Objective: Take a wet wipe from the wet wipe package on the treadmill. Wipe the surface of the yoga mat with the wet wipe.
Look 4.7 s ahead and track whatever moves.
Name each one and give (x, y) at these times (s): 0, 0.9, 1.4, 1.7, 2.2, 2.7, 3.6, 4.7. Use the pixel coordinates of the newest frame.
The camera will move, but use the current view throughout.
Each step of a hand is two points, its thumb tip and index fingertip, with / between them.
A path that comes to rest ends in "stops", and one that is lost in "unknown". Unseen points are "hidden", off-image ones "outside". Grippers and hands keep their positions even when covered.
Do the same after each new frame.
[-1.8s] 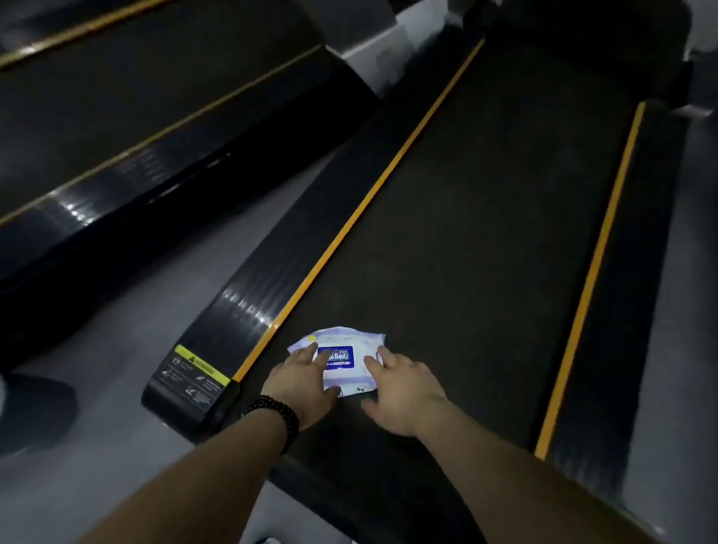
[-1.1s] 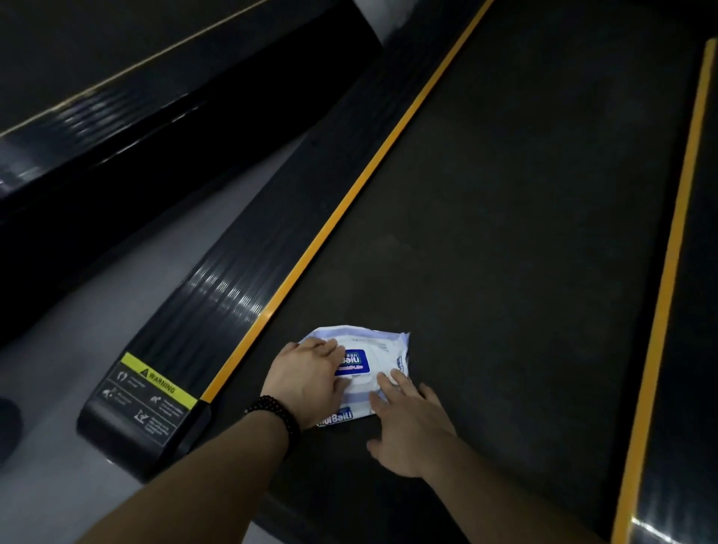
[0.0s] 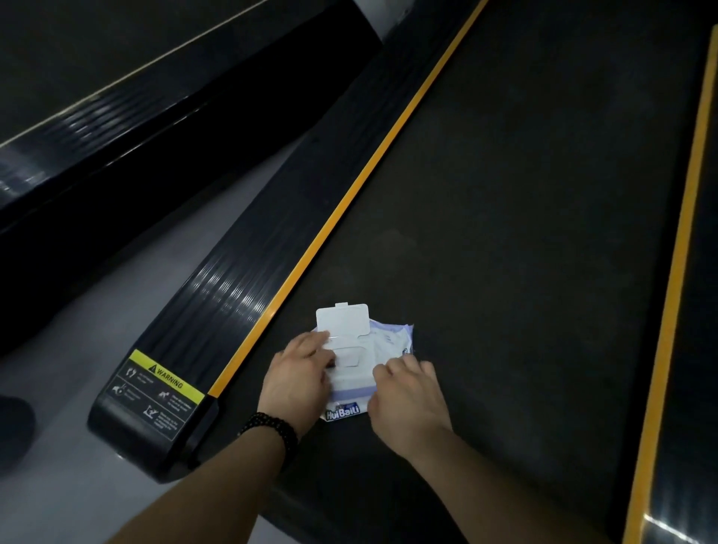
white wet wipe: hidden (349, 360) (369, 350) (375, 340) (463, 323) (492, 341) (416, 376) hidden
left hand: (325, 367)/(335, 356) (341, 369)/(336, 342) (339, 374)/(338, 347) (342, 374)/(336, 345) (345, 419)/(349, 377) (354, 406)/(363, 375) (347, 372)/(356, 351) unknown
right hand: (370, 389)/(371, 380) (368, 357)/(364, 362) (412, 316)/(409, 328) (431, 293)/(429, 309) (514, 282)/(511, 286) (537, 297)/(533, 301) (450, 316)/(447, 330) unknown

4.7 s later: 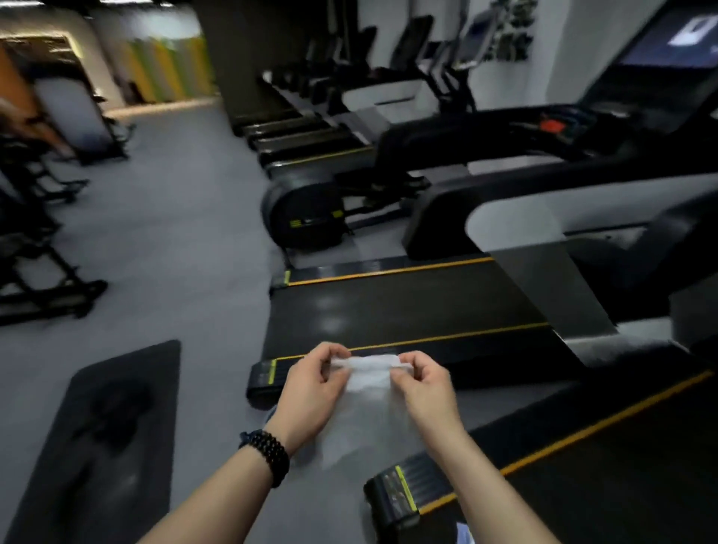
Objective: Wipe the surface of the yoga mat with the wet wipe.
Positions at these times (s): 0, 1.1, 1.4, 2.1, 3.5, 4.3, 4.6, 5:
white wet wipe: (368, 404) (11, 310) (10, 264) (37, 262) (115, 368) (119, 371) stops
left hand: (346, 374)/(351, 365) outside outside outside (129, 381)/(98, 394) (132, 385)/(96, 396) stops
right hand: (391, 374)/(391, 375) (15, 284)/(14, 282) (6, 260)/(13, 254) (38, 257)/(34, 254) (114, 376)/(102, 375) (109, 376)/(105, 372) (117, 380)/(113, 380) (123, 385)/(114, 384)

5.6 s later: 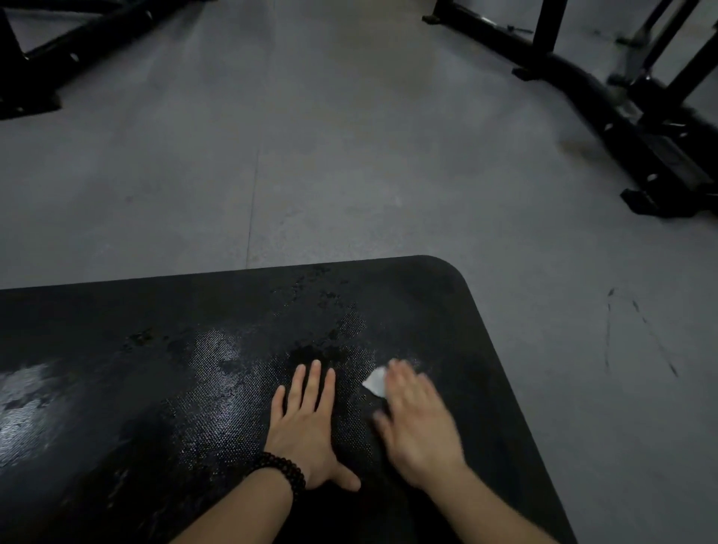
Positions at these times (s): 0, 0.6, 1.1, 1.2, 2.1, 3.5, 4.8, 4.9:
white wet wipe: (381, 384) (433, 362) (374, 391) (377, 390) (357, 362) (353, 305) (346, 285) (441, 265)
left hand: (357, 480)/(324, 365) (360, 481)/(322, 363) (354, 477)/(318, 367) (357, 482)/(314, 368) (350, 407)/(320, 312) (357, 364)/(323, 332) (364, 365)/(321, 329) (365, 363)/(319, 327)
right hand: (377, 411)/(392, 369) (420, 378)/(446, 337) (354, 452)/(353, 403) (365, 432)/(367, 386) (344, 420)/(342, 366) (347, 338)/(345, 299) (338, 307)/(343, 279) (418, 275)/(437, 263)

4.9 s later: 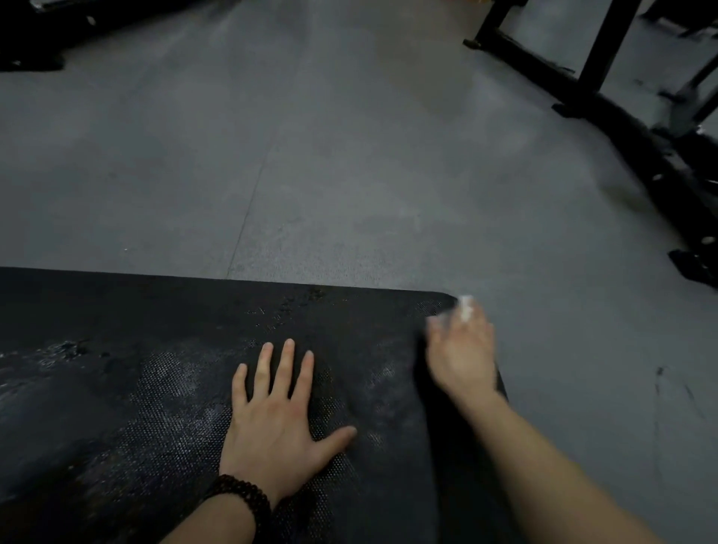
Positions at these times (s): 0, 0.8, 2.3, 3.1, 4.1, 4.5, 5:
white wet wipe: (462, 311) (441, 360) (504, 457) (527, 464) outside outside outside
left hand: (352, 425)/(302, 365) (357, 462)/(305, 352) outside/(333, 448) outside/(319, 470) outside/(324, 472) outside/(326, 469) outside/(350, 488)
right hand: (433, 319)/(456, 305) (424, 382)/(443, 341) (459, 482)/(502, 435) (484, 475)/(522, 447) outside/(398, 540) outside outside

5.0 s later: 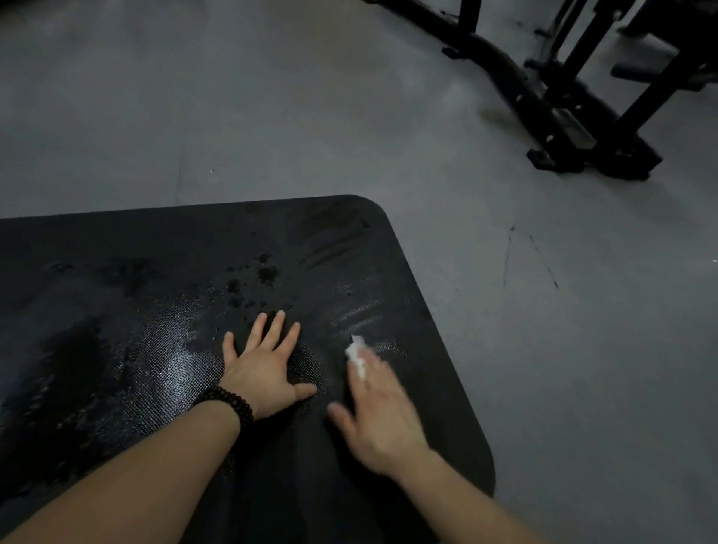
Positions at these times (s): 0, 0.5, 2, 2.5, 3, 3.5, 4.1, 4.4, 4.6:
white wet wipe: (358, 356) (432, 367) (413, 428) (475, 447) (436, 482) (384, 495) (416, 455) (316, 506) (421, 437)
left hand: (319, 384)/(295, 316) (325, 418)/(306, 327) (329, 440)/(318, 341) (341, 473)/(331, 358) (347, 483)/(334, 358) (345, 483)/(333, 366) (307, 501)/(298, 369) (269, 509)/(281, 386) (203, 495)/(258, 376)
right hand: (333, 399)/(357, 346) (413, 380)/(445, 352) (370, 480)/(405, 426) (444, 476)/(478, 445) (387, 540)/(427, 475) outside/(366, 500) (384, 494)/(426, 445) outside/(306, 500) (382, 482)/(423, 437)

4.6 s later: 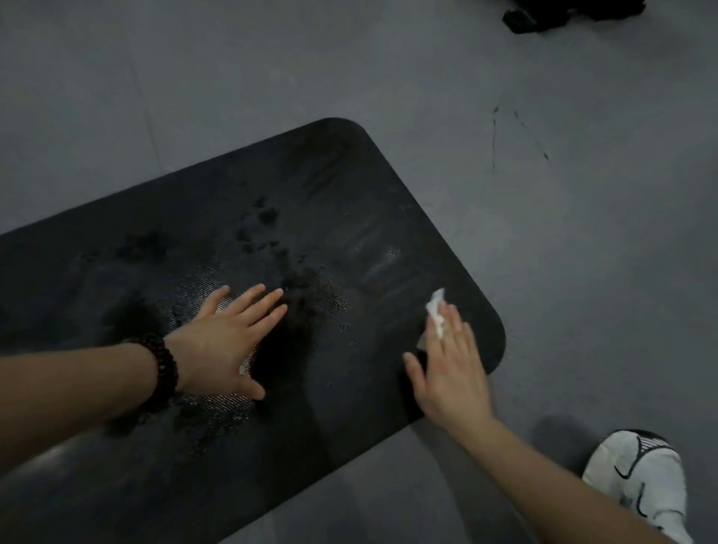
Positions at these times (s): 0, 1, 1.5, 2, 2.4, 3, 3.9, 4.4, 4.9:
white wet wipe: (434, 315) (346, 382) (283, 428) (310, 417) (313, 403) (366, 351) (328, 338) (281, 354) (253, 370)
left hand: (271, 391)/(285, 300) (280, 417)/(273, 322) (277, 417)/(273, 326) (264, 427)/(269, 336) (263, 432)/(270, 340) (257, 426)/(243, 327) (260, 425)/(243, 320) (259, 426)/(236, 317) (263, 407)/(238, 316)
right hand: (408, 354)/(437, 315) (301, 444)/(339, 378) (259, 509)/(274, 425) (297, 456)/(322, 397) (297, 460)/(317, 395) (337, 383)/(372, 344) (288, 393)/(320, 336) (245, 423)/(270, 354) (215, 438)/(230, 365)

